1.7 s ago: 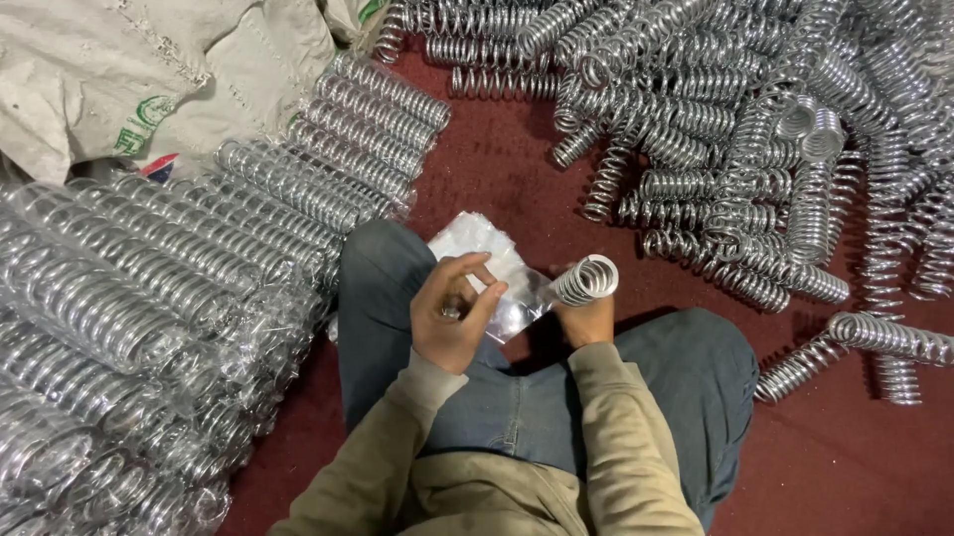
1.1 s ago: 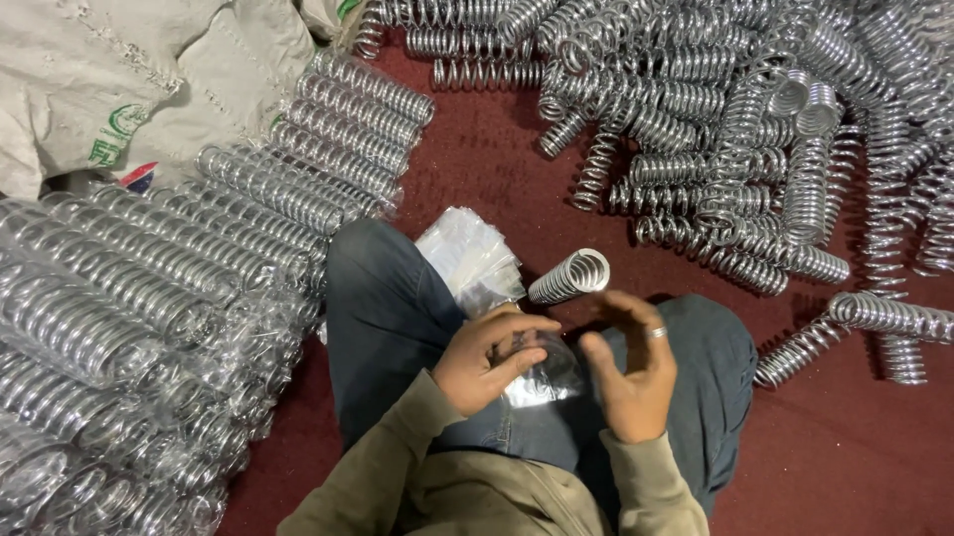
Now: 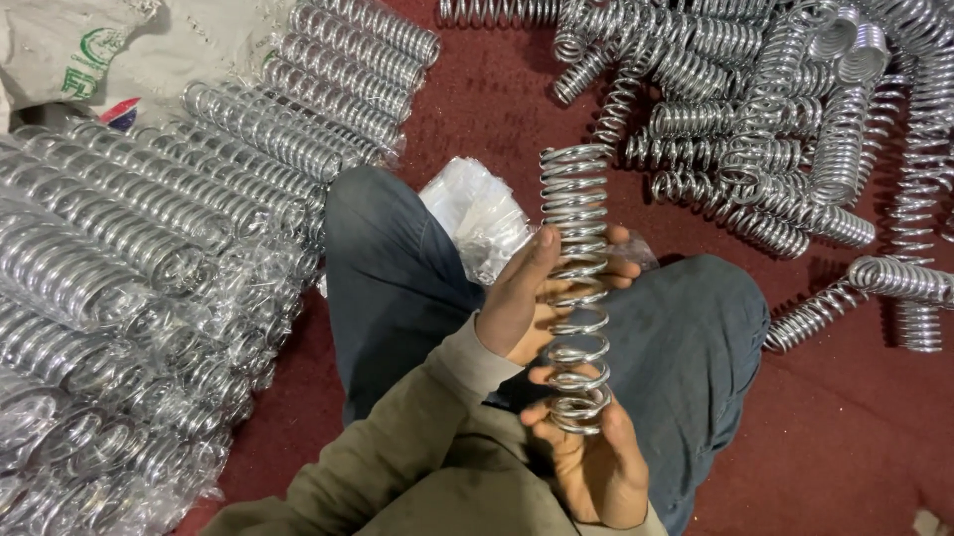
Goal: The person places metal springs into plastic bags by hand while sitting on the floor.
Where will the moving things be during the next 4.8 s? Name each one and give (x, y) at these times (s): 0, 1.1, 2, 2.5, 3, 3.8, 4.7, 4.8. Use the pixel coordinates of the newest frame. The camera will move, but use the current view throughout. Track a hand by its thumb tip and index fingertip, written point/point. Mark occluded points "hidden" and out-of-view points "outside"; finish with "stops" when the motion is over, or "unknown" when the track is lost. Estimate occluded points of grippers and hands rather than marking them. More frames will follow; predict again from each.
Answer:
chrome coil spring: (575, 287) (603, 308) (615, 338) (588, 313) (597, 346) (596, 357) (584, 330) (625, 334)
left hand: (549, 225)/(618, 234) (593, 261)/(630, 242) (608, 292)/(641, 293) (599, 287)/(595, 224) (599, 305)/(631, 277) (594, 310)/(635, 301) (586, 309)/(577, 255) (606, 303)/(631, 259)
right hand: (611, 406)/(567, 365) (624, 438)/(567, 382) (609, 475)/(565, 389) (583, 466)/(606, 383) (596, 421)/(577, 372) (598, 412)/(590, 348) (583, 406)/(599, 343) (582, 374)/(608, 345)

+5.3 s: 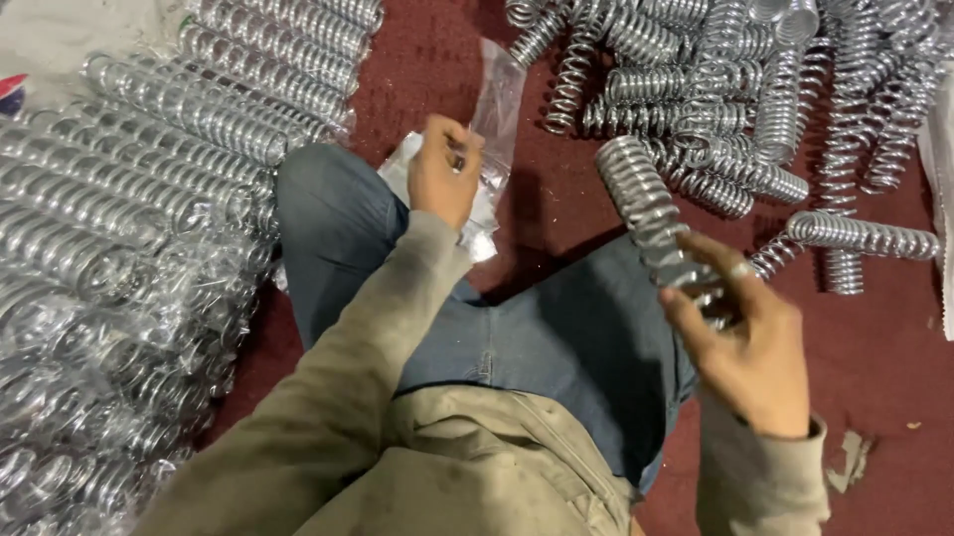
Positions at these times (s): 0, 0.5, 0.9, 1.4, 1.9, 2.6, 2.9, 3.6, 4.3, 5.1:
chrome coil spring: (666, 235) (541, 212) (548, 235) (548, 235) (548, 235) (548, 235) (548, 235) (522, 193) (514, 274) (508, 276)
clear plastic bag: (495, 119) (418, 358) (439, 368) (502, 464) (506, 436) (510, 232) (555, 211) (523, 189) (513, 266) (510, 273)
left hand: (474, 141)/(460, 148) (436, 324)/(460, 249) (441, 335)/(473, 269) (506, 361)/(540, 395) (517, 349)/(534, 387) (501, 174)/(503, 186) (465, 184)/(484, 200) (483, 222)/(462, 189) (520, 288)/(517, 232) (551, 261)/(547, 276)
right hand: (669, 298)/(678, 247) (547, 164)/(575, 159) (540, 299)/(530, 280) (620, 340)/(605, 361) (559, 351)/(570, 368) (537, 192)/(530, 194) (525, 203)/(540, 176) (524, 213)/(542, 191) (536, 250)/(521, 234) (548, 273)/(538, 222)

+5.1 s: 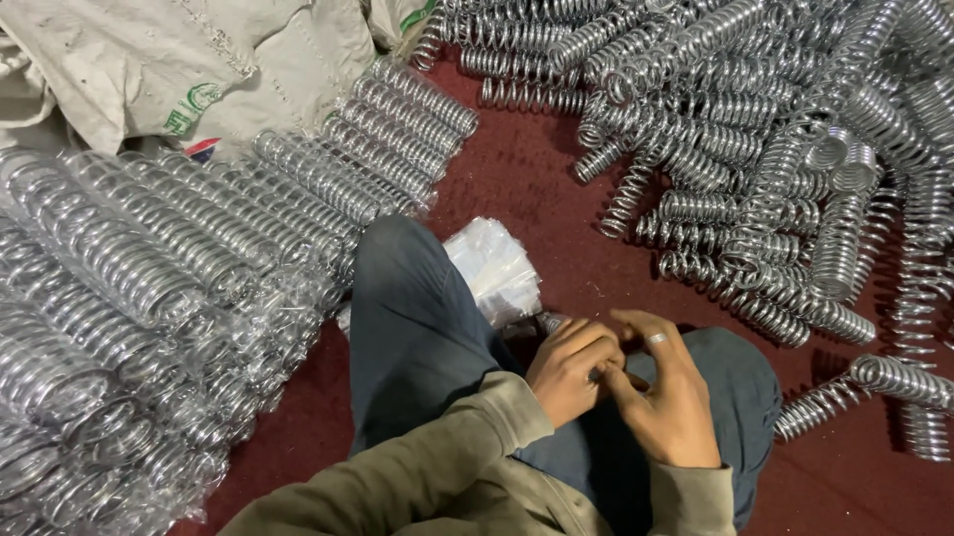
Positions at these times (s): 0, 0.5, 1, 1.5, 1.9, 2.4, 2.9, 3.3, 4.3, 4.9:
chrome coil spring: (581, 354) (548, 267) (373, 151) (372, 161) stops
clear plastic bag: (581, 354) (548, 267) (373, 151) (372, 161) stops
chrome coil spring: (765, 249) (765, 249) (765, 249) (749, 230) (709, 250) (594, 299) (600, 305) (600, 305) (600, 305) (599, 316)
clear plastic bag: hidden hidden hidden hidden hidden (501, 197) (613, 406) (611, 444) (612, 329) (595, 302)
left hand: (616, 356)/(610, 370) (565, 303)/(575, 261) (432, 207)/(409, 155) (461, 231)/(449, 223) (465, 224)/(462, 226) (482, 186)/(495, 181) (558, 349)/(598, 376) (591, 400)/(602, 417) (585, 283)/(585, 292) (548, 313)/(551, 306)
right hand: (611, 367)/(609, 316) (617, 360)/(636, 320) (579, 397)/(578, 375) (713, 258)/(737, 229) (731, 214)/(744, 227) (592, 263)/(616, 261) (649, 370)/(632, 377) (630, 384)/(635, 397) (625, 294)/(612, 298) (592, 312)/(595, 312)

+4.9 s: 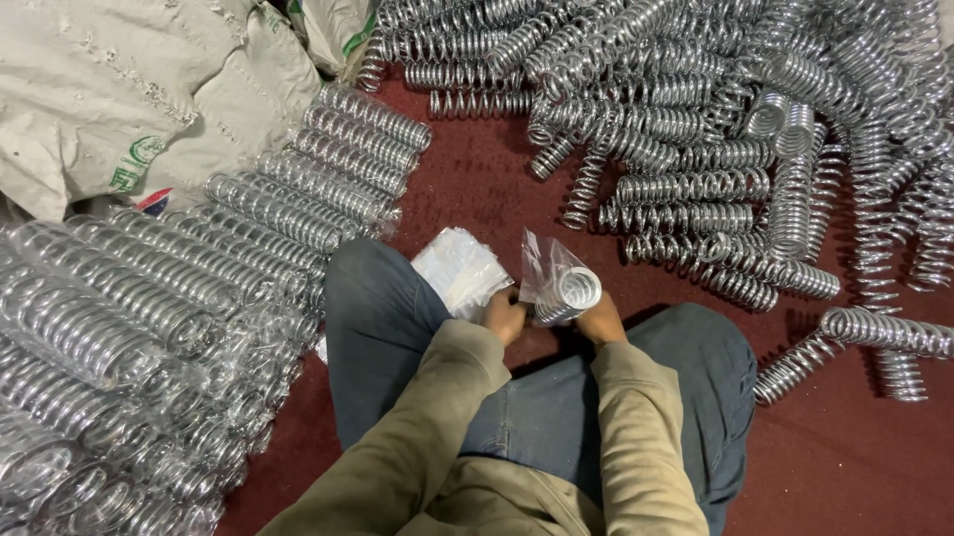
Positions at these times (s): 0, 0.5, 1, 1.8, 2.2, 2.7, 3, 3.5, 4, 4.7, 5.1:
chrome coil spring: (566, 295) (567, 299) (557, 268) (551, 305) (447, 153) (342, 145) (346, 161) stops
clear plastic bag: (556, 280) (560, 288) (557, 254) (551, 303) (447, 153) (342, 145) (346, 161) stops
chrome coil spring: (789, 204) (789, 204) (789, 204) (789, 204) (789, 204) (789, 204) (782, 193) (715, 247) (580, 293) (562, 293) (562, 293)
clear plastic bag: hidden hidden hidden hidden hidden hidden hidden hidden (463, 212) (508, 391) (526, 426)
left hand: (523, 301)/(525, 295) (534, 320)/(529, 289) (556, 322)/(534, 287) (590, 345)/(603, 320) (464, 172)/(455, 150) (402, 193)/(376, 146) (436, 220)/(414, 176) (451, 248)/(439, 235) (444, 207)/(456, 194) (524, 373)/(525, 319) (496, 369)/(534, 319)
right hand: (564, 293)/(569, 293) (584, 308)/(585, 297) (543, 342)/(563, 304) (586, 328)/(594, 280) (579, 335)/(589, 322) (697, 282)/(710, 271) (754, 221)/(811, 220) (649, 250)/(664, 260) (545, 311)/(572, 286) (560, 365)/(545, 342) (584, 354)/(578, 363)

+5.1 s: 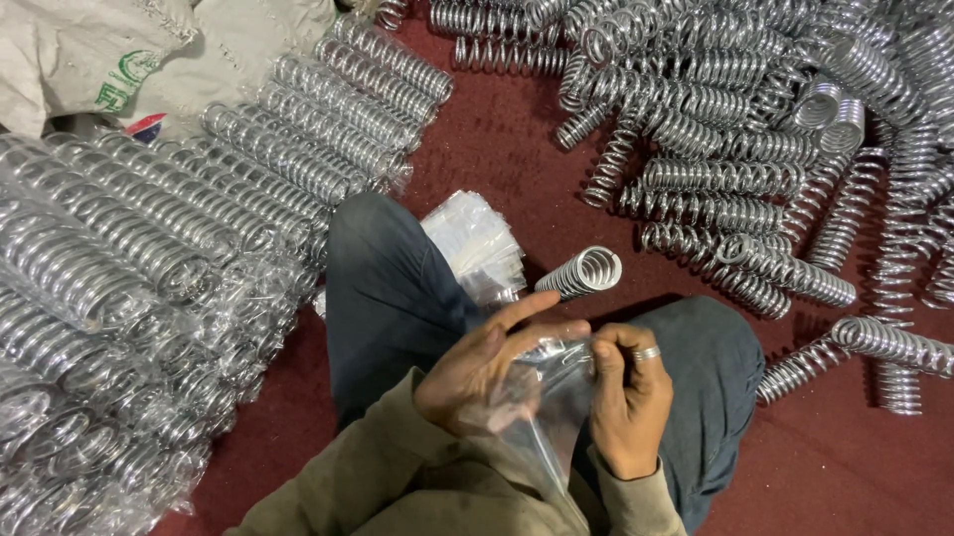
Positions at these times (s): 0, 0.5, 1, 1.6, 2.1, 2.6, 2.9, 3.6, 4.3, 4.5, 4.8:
chrome coil spring: (578, 274) (578, 274) (578, 274) (583, 277) (569, 264) (616, 334) (597, 333) (406, 82) (389, 89) stops
clear plastic bag: (534, 409) (564, 416) (632, 303) (582, 277) (572, 254) (621, 333) (600, 332) (406, 82) (389, 89) stops
chrome coil spring: (789, 271) (789, 271) (789, 271) (789, 271) (789, 271) (789, 271) (789, 271) (816, 265) (605, 249) (579, 254) (594, 275)
left hand: (510, 348)/(553, 297) (546, 313)/(557, 353) (578, 238)/(580, 248) (541, 291)/(549, 263) (572, 306)/(536, 266) (617, 346)/(621, 343) (605, 350)/(605, 318) (458, 151)/(437, 90) (448, 186)/(447, 183) (465, 140)/(472, 131) (470, 164)/(448, 154)
right hand: (603, 340)/(594, 348) (597, 336)/(590, 349) (612, 251)/(601, 255) (580, 291)/(593, 272) (552, 335)/(578, 276) (599, 343)/(608, 331) (629, 359)/(635, 312) (744, 256)/(799, 262) (652, 222)/(622, 222) (609, 232)/(601, 237) (621, 247)/(627, 227)

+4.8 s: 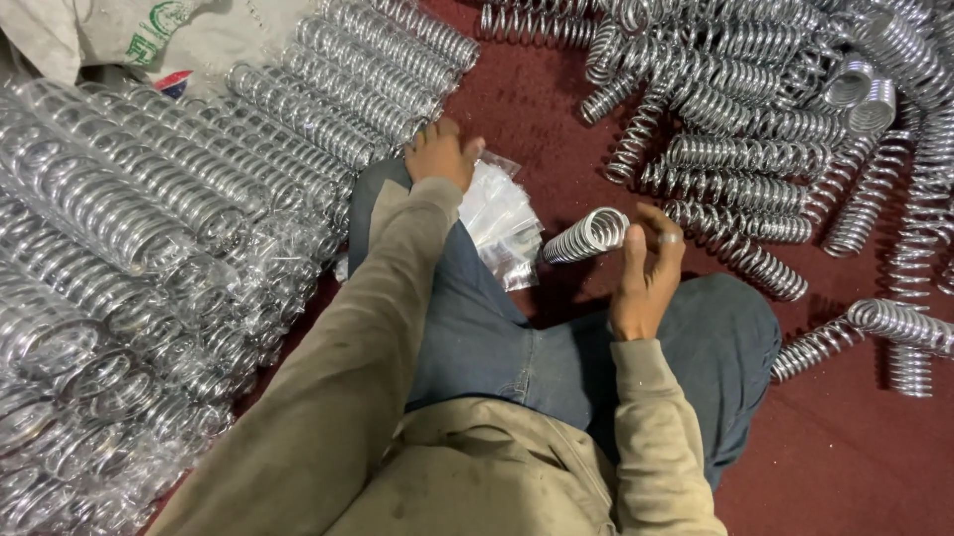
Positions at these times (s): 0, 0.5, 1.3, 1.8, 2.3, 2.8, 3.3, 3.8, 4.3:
chrome coil spring: (584, 237) (584, 237) (584, 237) (584, 237) (584, 237) (584, 237) (614, 260) (622, 270) (698, 320)
clear plastic bag: (495, 164) (520, 167) (573, 425) (547, 440) (622, 343) (572, 299) (590, 256) (571, 257) (590, 340)
left hand: (478, 144)/(456, 132) (496, 163)/(495, 160) (577, 361)/(627, 335) (568, 359)/(585, 369) (598, 247)/(596, 254) (556, 252)/(552, 256) (565, 280)/(562, 234) (582, 322)/(549, 260) (606, 355)/(613, 328)
right hand: (633, 230)/(639, 211) (648, 283)/(672, 260) (636, 357)/(639, 356) (630, 361)/(633, 376) (640, 258)/(633, 260) (596, 256)/(588, 257) (592, 280)/(597, 258) (576, 309)/(579, 279) (603, 337)/(626, 325)

